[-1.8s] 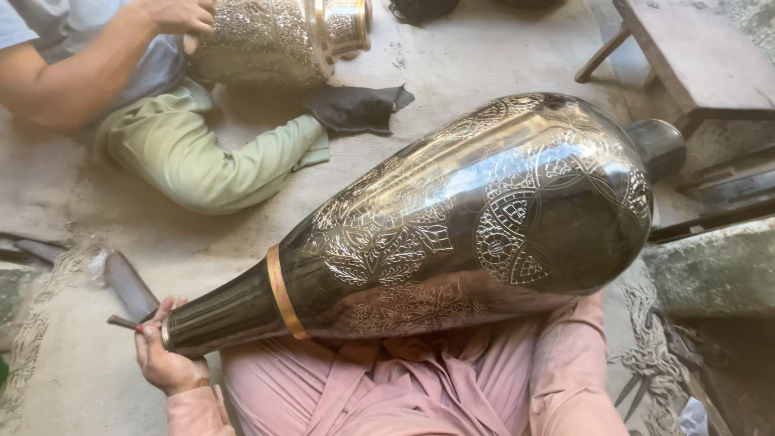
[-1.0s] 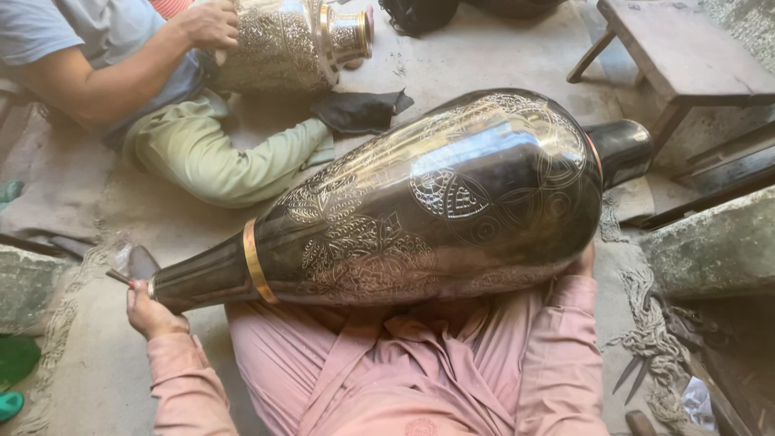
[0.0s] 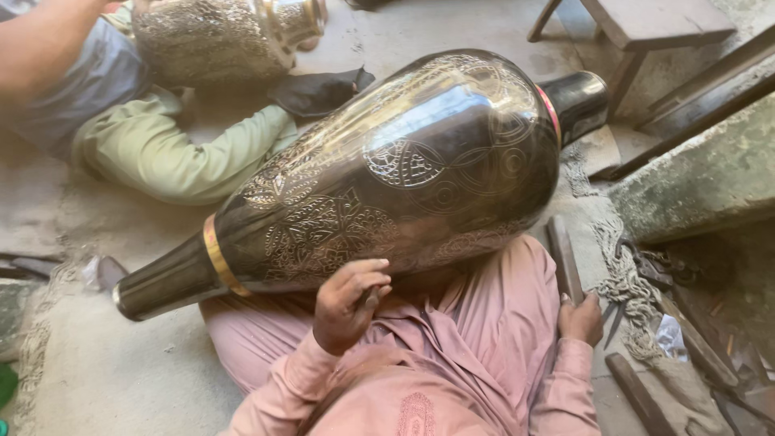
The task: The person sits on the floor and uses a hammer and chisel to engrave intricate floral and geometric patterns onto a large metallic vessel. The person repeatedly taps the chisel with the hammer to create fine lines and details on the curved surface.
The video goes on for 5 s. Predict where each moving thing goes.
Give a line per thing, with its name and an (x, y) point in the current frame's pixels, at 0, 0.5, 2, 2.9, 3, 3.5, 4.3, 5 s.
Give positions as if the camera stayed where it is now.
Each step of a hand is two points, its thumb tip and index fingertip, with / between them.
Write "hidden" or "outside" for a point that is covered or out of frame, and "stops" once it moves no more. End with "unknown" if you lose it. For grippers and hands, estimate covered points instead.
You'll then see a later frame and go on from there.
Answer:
small chisel with red band: (363, 298) (403, 193) (481, 138) (380, 136) (379, 135) (399, 140) (425, 131) (447, 128)
wooden stick mallet: (566, 264) (609, 274) (579, 159) (539, 137) (507, 92) (529, 122) (579, 142) (570, 145)
left hand: (380, 283)/(380, 279) (421, 214)/(411, 186) (464, 159)/(494, 126) (405, 149)/(381, 131) (406, 148)/(383, 133) (419, 157)/(399, 137) (436, 155)/(428, 121) (441, 154)/(463, 107)
right hand: (564, 292)/(585, 290) (532, 285)/(544, 281) (599, 203)/(612, 153) (548, 134)/(526, 89) (529, 109)/(504, 67) (504, 102)/(482, 82) (589, 149)/(566, 113) (589, 166)/(571, 113)

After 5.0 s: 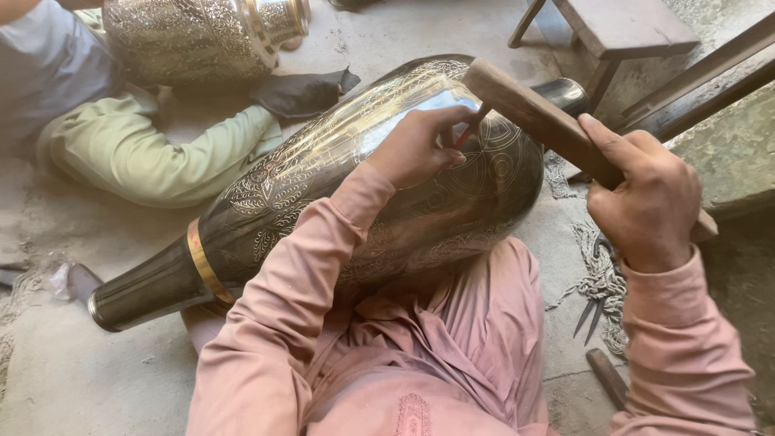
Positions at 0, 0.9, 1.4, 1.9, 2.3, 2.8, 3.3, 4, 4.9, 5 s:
small chisel with red band: (469, 130) (483, 146) (436, 125) (421, 136) (417, 138) (406, 148) (418, 145) (480, 150) (444, 131) (454, 133)
wooden stick mallet: (584, 148) (568, 139) (565, 103) (564, 115) (548, 122) (554, 143) (566, 138) (559, 162) (564, 136) (573, 149)
left hand: (462, 154)/(485, 111) (462, 172)/(491, 136) (450, 153)/(440, 124) (443, 154)/(423, 135) (440, 156)/(419, 139) (433, 163)/(413, 149) (442, 161)/(424, 141) (460, 171)/(494, 146) (451, 161)/(451, 125) (454, 160)/(466, 121)
right hand: (599, 166)/(586, 119) (571, 192)/(591, 138) (588, 136)/(594, 85) (546, 98)/(509, 74) (512, 96)/(491, 76) (544, 128)/(520, 98) (534, 112)/(515, 98) (576, 191)/(582, 153) (583, 154)/(574, 109) (582, 155)/(572, 114)

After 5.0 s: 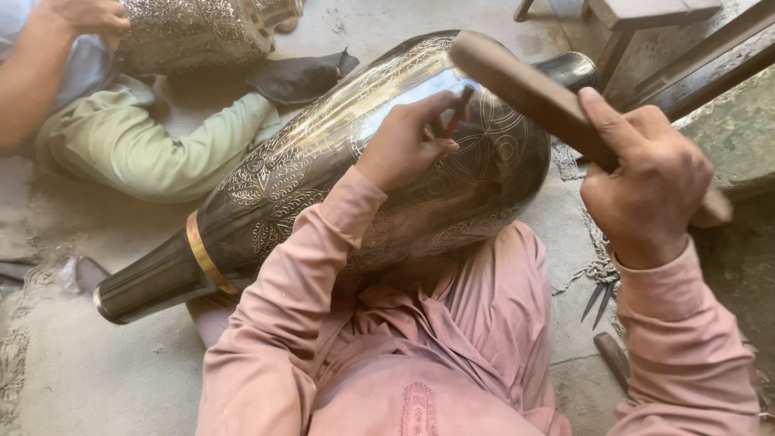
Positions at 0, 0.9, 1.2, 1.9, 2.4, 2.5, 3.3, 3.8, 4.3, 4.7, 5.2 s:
small chisel with red band: (458, 114) (427, 124) (442, 120) (442, 119) (451, 118) (457, 117) (373, 142) (466, 127) (473, 138) (463, 136) (450, 132)
wooden stick mallet: (586, 127) (550, 85) (571, 133) (592, 108) (599, 123) (596, 121) (543, 227) (529, 201) (563, 171) (571, 170) (561, 126)
left hand: (458, 143)/(470, 101) (445, 150)/(428, 131) (455, 142)/(445, 109) (457, 146)/(442, 114) (464, 147)/(458, 111) (461, 148)/(464, 105) (396, 166)/(384, 136) (459, 152)/(476, 106) (460, 165)/(484, 121) (450, 159)/(471, 120) (444, 159)/(455, 115)
right hand: (596, 134)/(586, 90) (587, 104)/(566, 56) (582, 130)/(552, 87) (591, 86)/(579, 65) (602, 121)/(582, 92) (613, 124)/(593, 80) (501, 254)/(539, 230) (529, 243)/(546, 198) (589, 199)/(595, 160) (590, 186)/(583, 142) (597, 169)/(602, 118)

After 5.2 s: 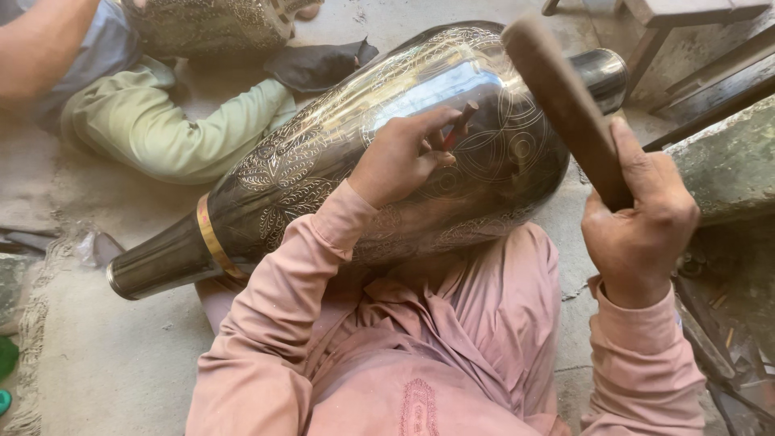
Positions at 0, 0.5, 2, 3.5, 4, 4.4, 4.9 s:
small chisel with red band: (458, 128) (442, 136) (404, 149) (468, 127) (482, 145) (480, 151) (475, 163)
wooden stick mallet: (579, 127) (570, 163) (518, 157) (536, 179) (571, 187) (574, 195) (532, 209)
left hand: (450, 157)/(464, 110) (443, 158)/(450, 116) (416, 168)/(403, 137) (452, 154)/(481, 114) (453, 157)/(494, 135) (453, 161)/(489, 146) (451, 170)/(484, 165)
right hand: (616, 177)/(626, 120) (594, 187)/(560, 127) (547, 153)/(506, 127) (532, 231)/(564, 192) (554, 231)/(589, 197) (541, 236)/(585, 211) (527, 248)/(548, 220)

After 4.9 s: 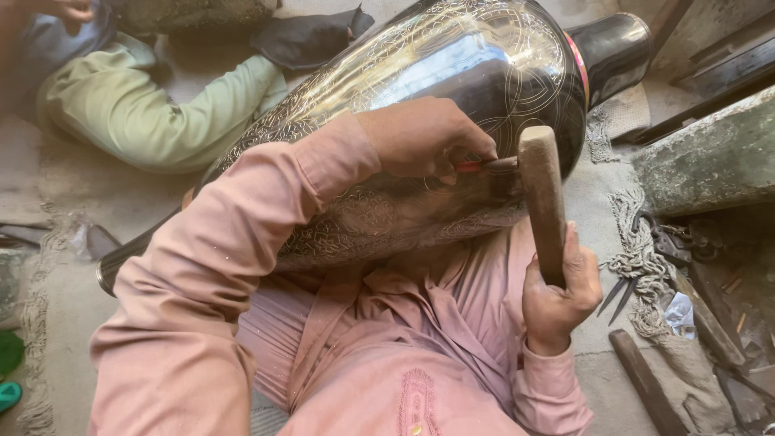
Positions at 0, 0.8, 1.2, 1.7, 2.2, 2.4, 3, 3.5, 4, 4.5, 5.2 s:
large dark engraved metal vase: (395, 147) (395, 147) (395, 147) (395, 147) (395, 147) (349, 150) (379, 165) (408, 144) (408, 145) (401, 148) (386, 157)
small chisel with red band: (482, 165) (473, 182) (469, 190) (453, 182) (4, 249) (15, 271) (46, 292) (122, 248) (137, 237) (134, 229) (114, 241)
wooden stick mallet: (545, 212) (539, 235) (553, 247) (517, 228) (464, 225) (450, 234) (462, 259) (478, 255) (487, 250) (695, 242) (730, 248)
left hand: (455, 173)/(493, 167) (438, 186)/(478, 184) (435, 186)/(473, 191) (425, 185)/(455, 183) (23, 239)/(35, 245) (13, 266)/(34, 260) (33, 290)/(45, 286) (114, 236)/(121, 230) (133, 230)/(144, 223) (133, 223)/(152, 226) (112, 233)/(134, 229)
right hand: (538, 254)/(565, 227) (526, 265)/(554, 243) (526, 267)/(562, 254) (517, 263)/(534, 238) (470, 242)/(479, 222) (453, 248)/(463, 233) (479, 273)/(487, 258) (505, 265)/(503, 242) (511, 251)/(506, 240) (658, 261)/(675, 279) (646, 299)/(653, 308)

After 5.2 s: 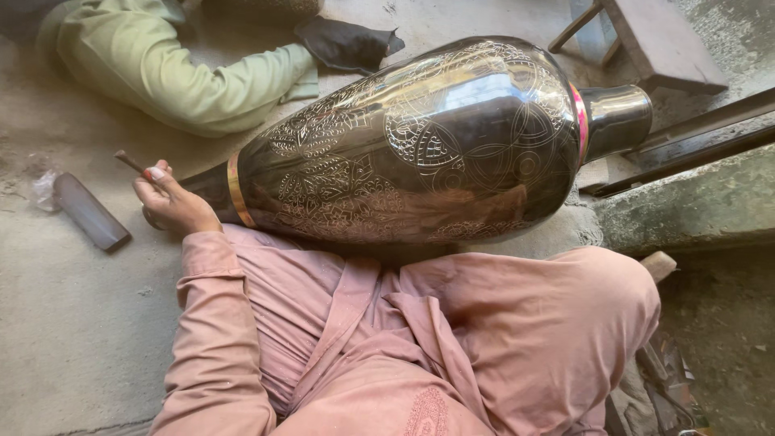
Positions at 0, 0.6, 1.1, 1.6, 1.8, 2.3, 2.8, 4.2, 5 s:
small chisel with red band: (137, 168) (153, 162) (351, 133) (502, 118) (507, 128) (512, 137) (441, 128) (465, 118) hidden
wooden stick mallet: (654, 269) (719, 321) (706, 123) (570, 130) (575, 133) (590, 145) (603, 77) (584, 111) (545, 147)
left hand: (142, 159)/(158, 163) (173, 159)/(161, 152) (378, 145)/(364, 126) (492, 144)/(516, 110) (488, 152)/(525, 120) (490, 156)/(527, 128) (463, 137)/(447, 119) (474, 141)/(475, 109) (452, 144)/(445, 119)
right hand: (592, 306)/(596, 314) (633, 295)/(641, 301) (666, 187)/(716, 136) (571, 168)/(598, 124) (577, 171)/(603, 129) (593, 176)/(621, 131) (609, 117)/(637, 74) (611, 112)/(593, 78) (569, 143)/(555, 110)

